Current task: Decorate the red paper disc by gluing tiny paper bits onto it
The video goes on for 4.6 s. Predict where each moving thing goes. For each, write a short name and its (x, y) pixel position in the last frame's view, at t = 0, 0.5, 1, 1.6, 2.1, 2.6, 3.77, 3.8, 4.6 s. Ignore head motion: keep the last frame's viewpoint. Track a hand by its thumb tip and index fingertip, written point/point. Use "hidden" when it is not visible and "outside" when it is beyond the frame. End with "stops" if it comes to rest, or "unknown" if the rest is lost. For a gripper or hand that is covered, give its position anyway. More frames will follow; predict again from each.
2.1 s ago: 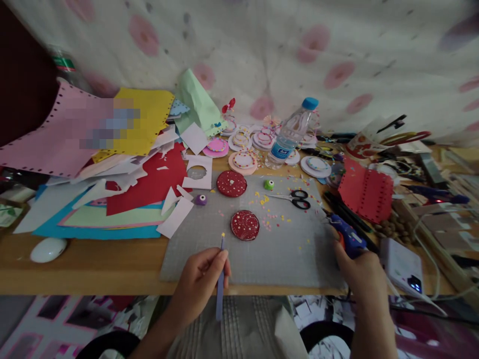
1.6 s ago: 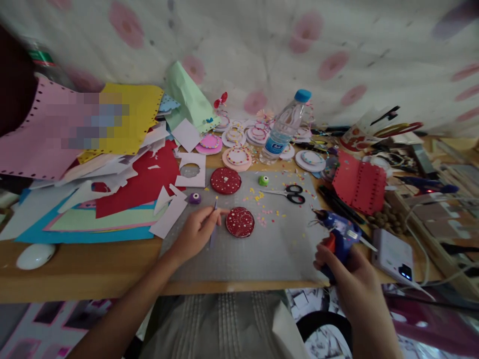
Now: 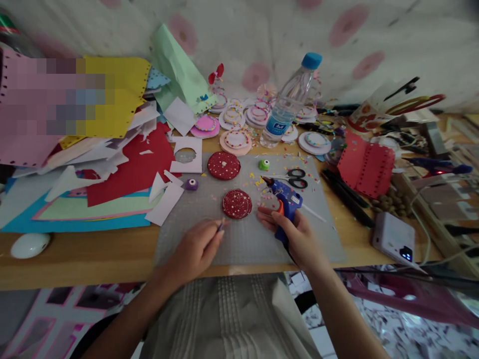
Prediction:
blue hot glue gun: (287, 197) (297, 199) (301, 214) (308, 232) (309, 234) (312, 235) stops
purple tweezers: (219, 228) (231, 227) (224, 254) (237, 245) stops
tiny yellow paper bit: (217, 202) (224, 209) (231, 216) (244, 229) stops
left hand: (221, 231)/(229, 229) (231, 234)/(238, 228) (232, 232)/(229, 256) (242, 247)/(239, 276) stops
right hand: (272, 211)/(272, 207) (281, 211)/(281, 208) (285, 229)/(297, 226) (293, 245)/(302, 246) (296, 246)/(308, 255) (299, 247)/(310, 248) stops

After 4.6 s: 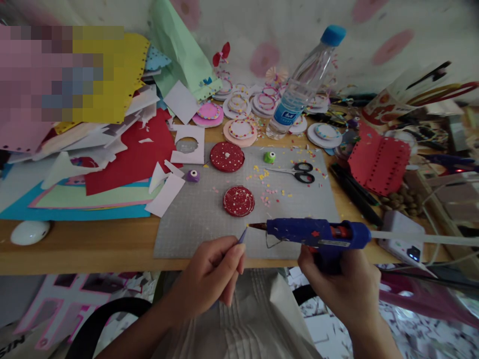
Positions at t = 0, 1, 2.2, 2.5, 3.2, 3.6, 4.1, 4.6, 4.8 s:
blue hot glue gun: (322, 234) (320, 233) (344, 218) (341, 222) stops
purple tweezers: (241, 240) (237, 239) (232, 260) (242, 258) (262, 249) (282, 242) (254, 233) stops
tiny yellow paper bit: (247, 225) (243, 223) (238, 224) (240, 219) (256, 223) (270, 218) (240, 216) stops
left hand: (245, 244)/(238, 273) (242, 242)/(236, 272) (240, 242)/(239, 269) (241, 236)/(245, 263) (260, 240)/(277, 266) (224, 241)/(234, 228) (225, 234)/(236, 214) stops
right hand: (304, 246)/(318, 247) (297, 243)/(315, 241) (334, 221)/(345, 235) (324, 242)/(317, 244) (268, 267)/(275, 283) (289, 246)/(282, 262) (257, 234)/(257, 252) (253, 231)/(254, 249) (252, 231)/(253, 249)

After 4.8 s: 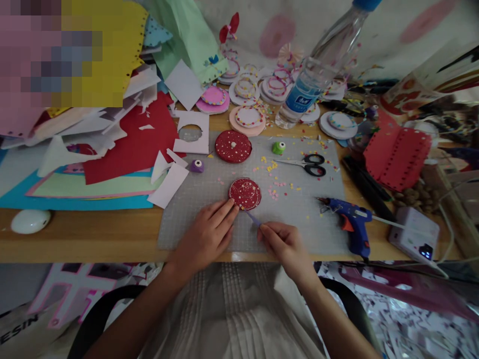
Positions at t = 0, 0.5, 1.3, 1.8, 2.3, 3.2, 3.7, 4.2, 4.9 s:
purple tweezers: (258, 225) (258, 225) (259, 228) (259, 228) (259, 228) (260, 227) (261, 226) (260, 226) (260, 237)
right hand: (259, 225)/(260, 243) (259, 229)/(262, 247) (260, 231)/(265, 244) (261, 232)/(266, 244) (262, 232)/(267, 244) (263, 231)/(267, 243) (264, 230)/(267, 242) (263, 229)/(267, 243) (264, 239)/(269, 254)

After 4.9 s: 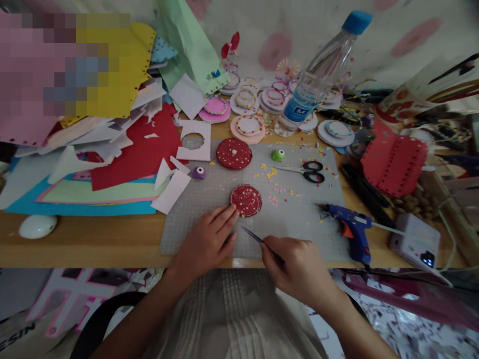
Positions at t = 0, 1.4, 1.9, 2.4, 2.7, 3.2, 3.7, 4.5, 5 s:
purple tweezers: (260, 242) hidden hidden (296, 231) (271, 247) (241, 235) (257, 232) (310, 211) (297, 213)
left hand: (233, 234)/(242, 213) (228, 237)/(237, 209) (231, 233)/(237, 205) (237, 241)/(246, 238) (284, 265)/(288, 253) (247, 227)/(250, 245) (263, 227)/(267, 244) (231, 218)/(243, 199) (233, 219)/(243, 200)

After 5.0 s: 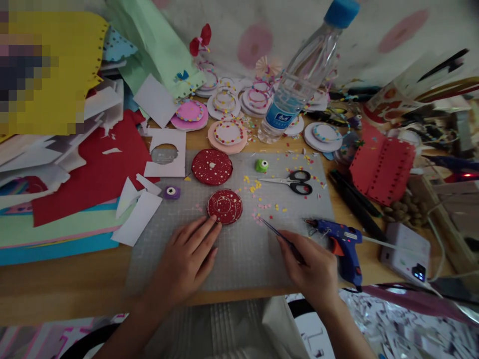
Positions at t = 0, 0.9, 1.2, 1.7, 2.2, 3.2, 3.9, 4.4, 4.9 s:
blue hot glue gun: (343, 238) (343, 238) (343, 238) (343, 238) (343, 238) (343, 238) (341, 237) (345, 247) (351, 262)
purple tweezers: (283, 238) (293, 242) (300, 255) (309, 272) (297, 285) (295, 291) (217, 281) (219, 270) (230, 298)
tiny pink paper bit: (260, 217) (262, 221) (264, 235) (262, 243) (255, 263) (252, 270) (217, 230) (228, 243) (247, 267)
left hand: (212, 247)/(223, 226) (233, 252)/(240, 243) (269, 247)/(267, 235) (260, 242)/(263, 248) (253, 263)/(259, 259) (247, 268)/(256, 264) (222, 256)/(222, 280) (225, 271)/(221, 295) (235, 302)/(223, 340)
right hand: (281, 241)/(278, 236) (292, 244)/(290, 244) (297, 256)/(294, 256) (310, 279)/(305, 272) (301, 291)/(295, 291) (297, 292)/(292, 295) (328, 246)/(348, 250) unknown

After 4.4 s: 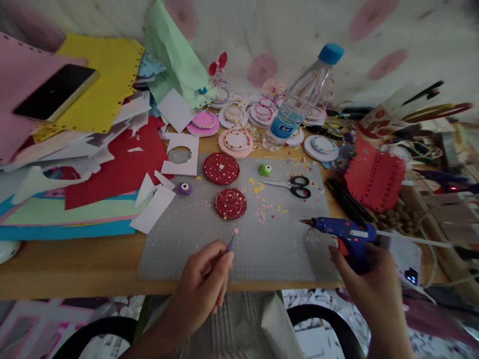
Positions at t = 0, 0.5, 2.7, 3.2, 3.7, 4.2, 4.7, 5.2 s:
blue hot glue gun: (339, 243) (343, 253) (348, 256) (348, 257) (344, 257) (333, 235) (327, 235) (327, 235)
purple tweezers: (228, 252) (238, 271) (238, 269) (238, 268) (239, 267) (230, 277) (243, 274) (255, 255)
tiny pink paper bit: (236, 230) (253, 247) (254, 245) (254, 244) (252, 246) (232, 233) (233, 228) (243, 224)
left hand: (233, 251)/(228, 274) (243, 272)/(232, 304) (242, 270)/(227, 304) (241, 270)/(230, 301) (244, 268)/(237, 298) (236, 255)/(239, 277) (239, 250)/(243, 268) (244, 256)/(258, 255)

